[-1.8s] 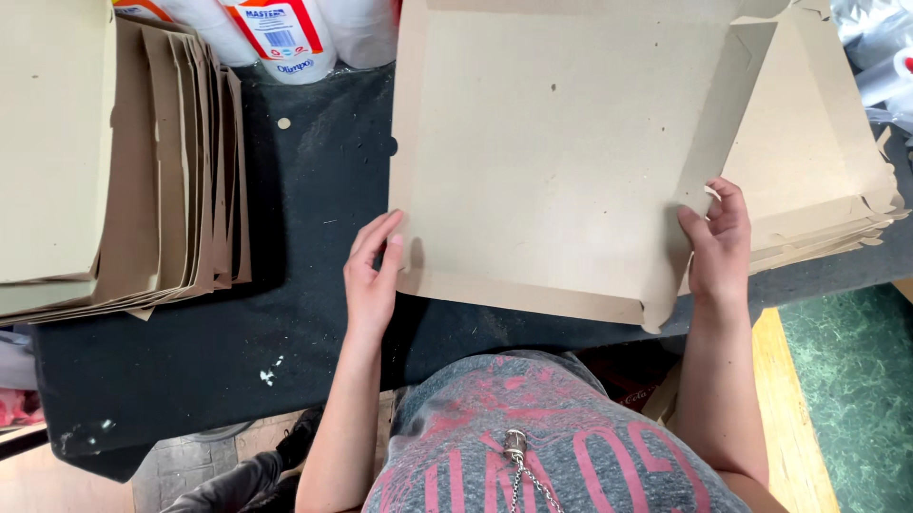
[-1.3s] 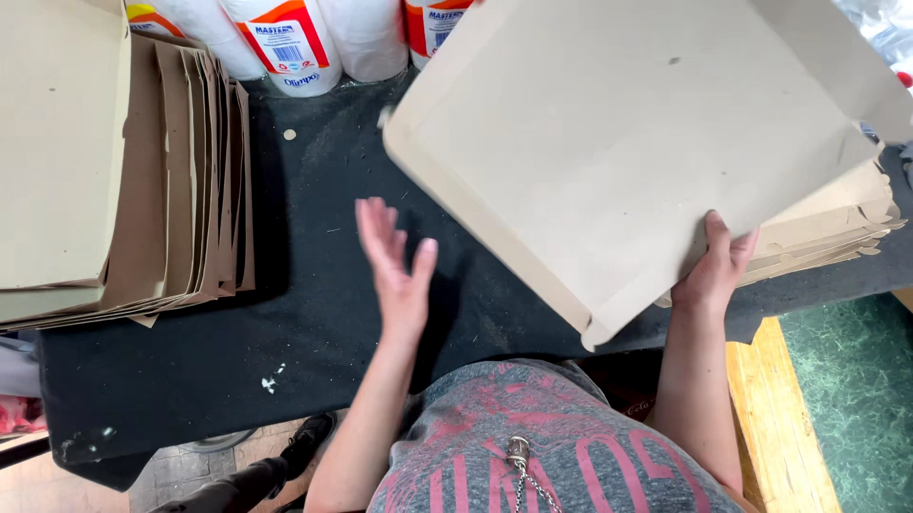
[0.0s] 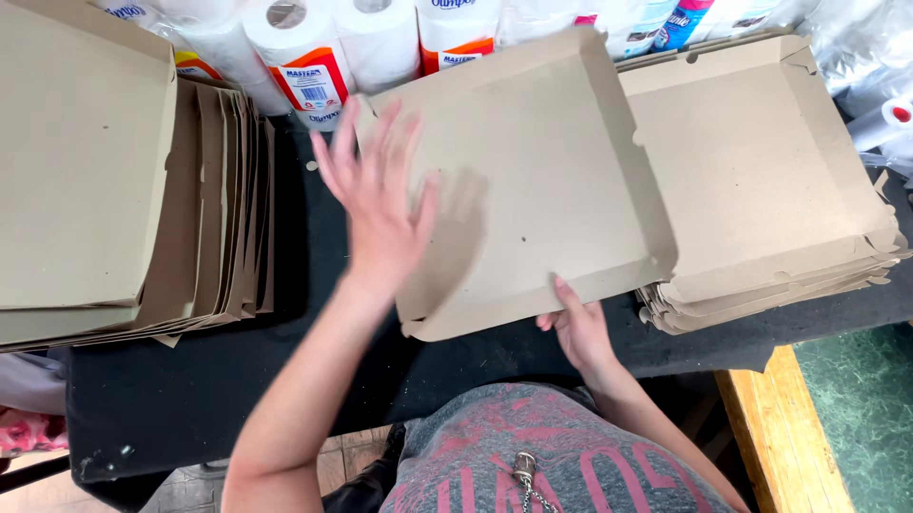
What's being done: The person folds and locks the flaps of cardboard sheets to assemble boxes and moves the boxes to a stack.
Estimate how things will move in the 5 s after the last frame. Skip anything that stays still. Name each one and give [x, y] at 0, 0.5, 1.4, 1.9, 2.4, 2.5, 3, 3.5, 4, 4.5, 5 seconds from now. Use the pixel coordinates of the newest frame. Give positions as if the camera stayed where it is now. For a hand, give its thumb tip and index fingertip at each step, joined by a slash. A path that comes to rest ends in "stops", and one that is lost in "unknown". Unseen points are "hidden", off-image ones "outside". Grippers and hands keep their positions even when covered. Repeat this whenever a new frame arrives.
brown cardboard box tray: [511, 185] [479, 205] [468, 196] [466, 193] [467, 198] [466, 201] [459, 233] [440, 201] [435, 200] [462, 210] [474, 230]
left hand: [430, 181]/[423, 129] [513, 323]/[509, 283] [494, 271]/[488, 248] [492, 274]/[488, 251] [359, 258]/[369, 247] [375, 272]/[379, 263] [487, 352]/[481, 339] [524, 285]/[508, 276] [521, 282]/[517, 266] [398, 247]/[416, 229] [421, 316]/[426, 298]
right hand: [562, 280]/[552, 279] [519, 292]/[502, 291] [593, 272]/[590, 268] [580, 276]/[580, 266] [591, 276]/[605, 248] [591, 271]/[609, 242] [574, 250]/[583, 218] [577, 290]/[567, 265] [556, 276]/[557, 273] [601, 269]/[596, 266] [592, 245]/[626, 213]

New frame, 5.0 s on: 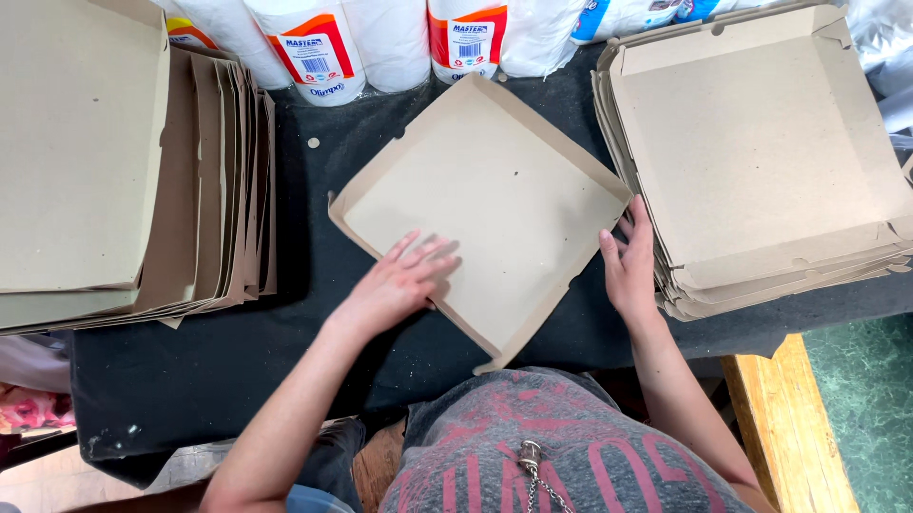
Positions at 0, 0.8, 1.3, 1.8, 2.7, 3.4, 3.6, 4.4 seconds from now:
brown cardboard box tray: [482, 217] [451, 195] [451, 194] [450, 196] [445, 195] [458, 217] [455, 199] [457, 186]
left hand: [427, 304]/[432, 286] [501, 286]/[480, 284] [500, 284]/[478, 285] [531, 286]/[528, 277] [534, 275]/[530, 269] [413, 313]/[403, 302] [469, 303]/[458, 299] [496, 285]/[478, 290]
right hand: [604, 233]/[641, 199] [577, 279]/[577, 267] [578, 274]/[581, 270] [577, 276]/[581, 271] [568, 279]/[569, 275] [571, 254]/[608, 217] [569, 250]/[597, 209] [573, 271]/[583, 268]

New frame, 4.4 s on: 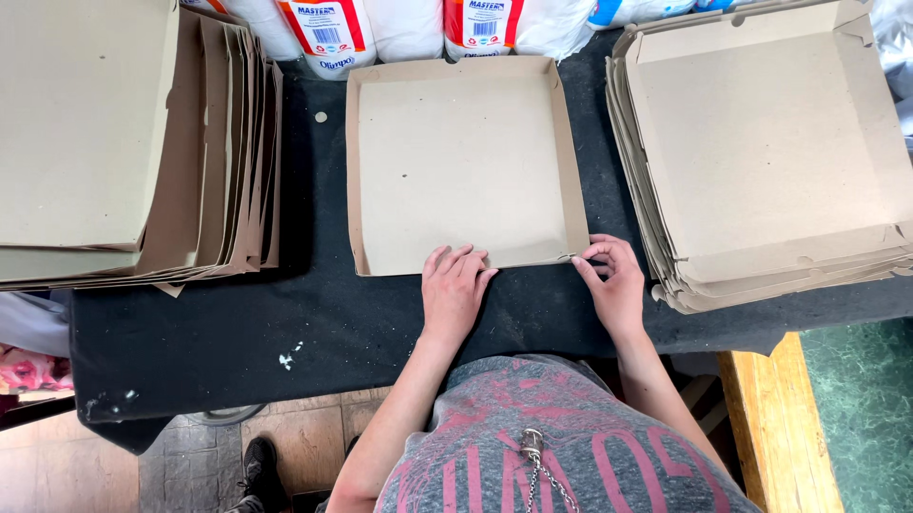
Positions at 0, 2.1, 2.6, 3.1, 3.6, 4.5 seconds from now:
brown cardboard box tray: [464, 168] hidden hidden [126, 99] stops
brown cardboard box tray: [765, 140] [765, 140] [765, 140] [765, 140] [782, 141] [791, 131]
right hand: [576, 259]/[586, 257] [707, 266]/[695, 247] [710, 228]/[706, 212] [665, 189]/[679, 182] [686, 195]/[679, 188] [702, 196]/[692, 185]

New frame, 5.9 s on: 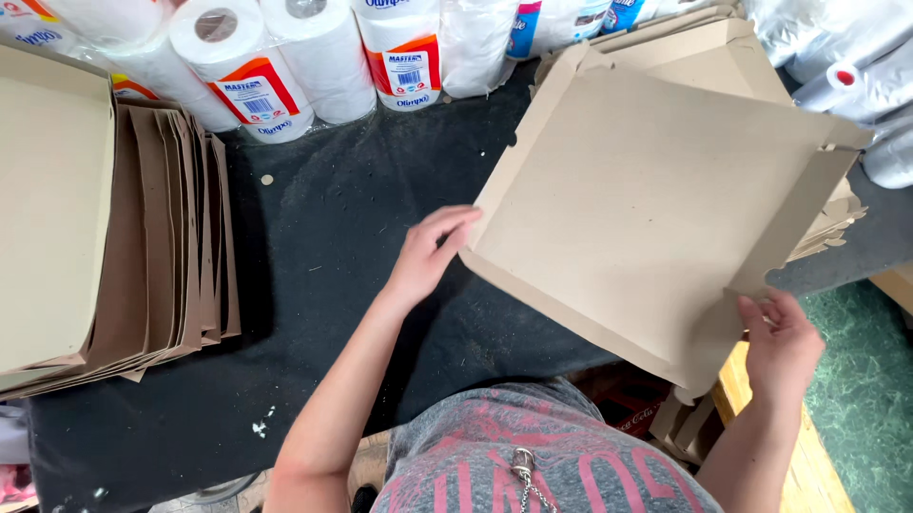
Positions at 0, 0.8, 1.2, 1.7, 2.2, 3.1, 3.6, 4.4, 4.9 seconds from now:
brown cardboard box tray: [659, 214] [371, 232] [375, 246] [392, 222] [404, 215] [400, 213] [413, 235] [414, 248] [398, 224]
left hand: [468, 230]/[481, 215] [423, 379]/[430, 356] [433, 343]/[427, 342] [457, 314]/[449, 314] [465, 298]/[456, 303] [466, 295]/[456, 304] [495, 316]/[488, 312] [414, 340]/[401, 334] [455, 315]/[443, 312]
right hand: [735, 304]/[746, 300] [442, 76]/[431, 74] [442, 204]/[415, 171] [568, 298]/[560, 272] [551, 283]/[555, 281] [536, 283]/[535, 279] [554, 268]/[567, 244] [544, 233]/[559, 199] [562, 299]/[544, 273]

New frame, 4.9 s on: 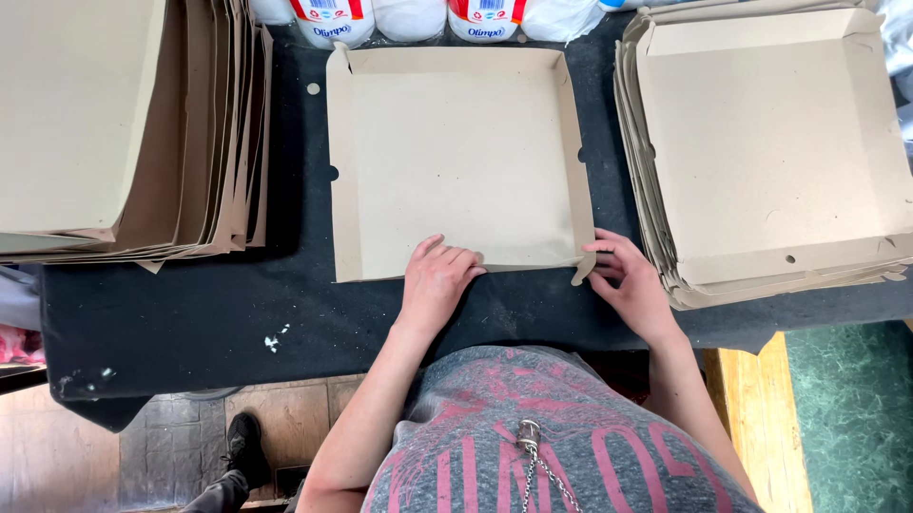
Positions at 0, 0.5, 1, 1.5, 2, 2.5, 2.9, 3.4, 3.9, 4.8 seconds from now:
brown cardboard box tray: [456, 162] [456, 164] [450, 183] [453, 189] [462, 174] [467, 163] [467, 162] [466, 162] [472, 187] [467, 168]
left hand: [485, 272]/[473, 266] [484, 270]/[471, 268] [492, 284]/[485, 276] [361, 261]/[371, 248] [473, 286]/[466, 271] [492, 273]/[482, 257] [492, 271]/[483, 256] [493, 272]/[484, 257] [491, 284]/[488, 267] [492, 279]/[470, 280]
right hand: [599, 278]/[587, 248] [573, 266]/[577, 262] [586, 243]/[595, 236] [612, 206]/[601, 194] [601, 228]/[597, 182] [581, 274]/[590, 228] [588, 270]/[607, 253] [572, 269]/[576, 268] [602, 254]/[603, 238] [580, 287]/[584, 239]

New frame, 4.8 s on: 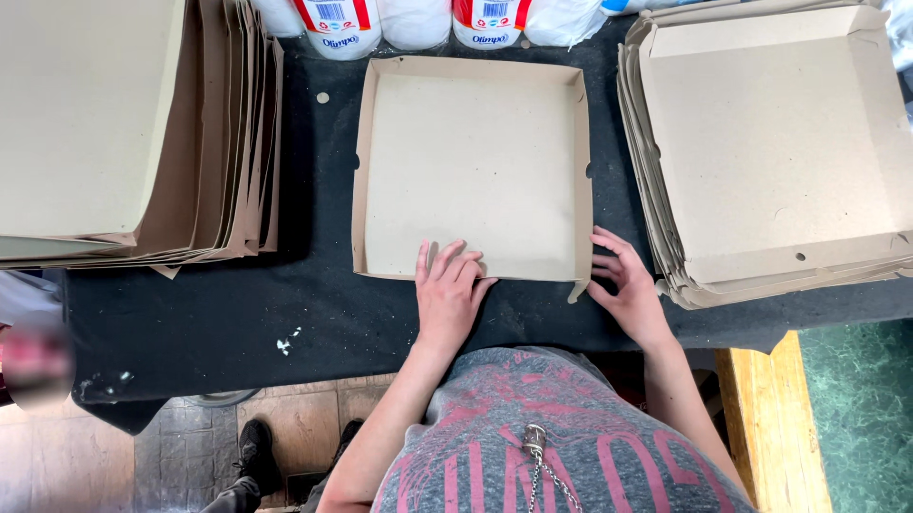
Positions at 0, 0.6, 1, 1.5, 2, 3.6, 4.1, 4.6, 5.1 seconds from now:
brown cardboard box tray: [474, 171] [475, 167] [475, 167] [473, 165] [483, 188] hidden hidden [20, 102] [20, 102]
left hand: [500, 280]/[478, 281] [501, 277]/[483, 278] [501, 277]/[483, 278] [503, 276]/[485, 278] [503, 297]/[488, 299] unknown
right hand: [588, 287]/[591, 238] [583, 280]/[590, 272] [584, 275]/[593, 273] [577, 273]/[583, 275] [605, 246]/[595, 230] [651, 237]/[661, 202] [670, 232]/[679, 202] [676, 225]/[686, 197] [660, 199]/[691, 177]

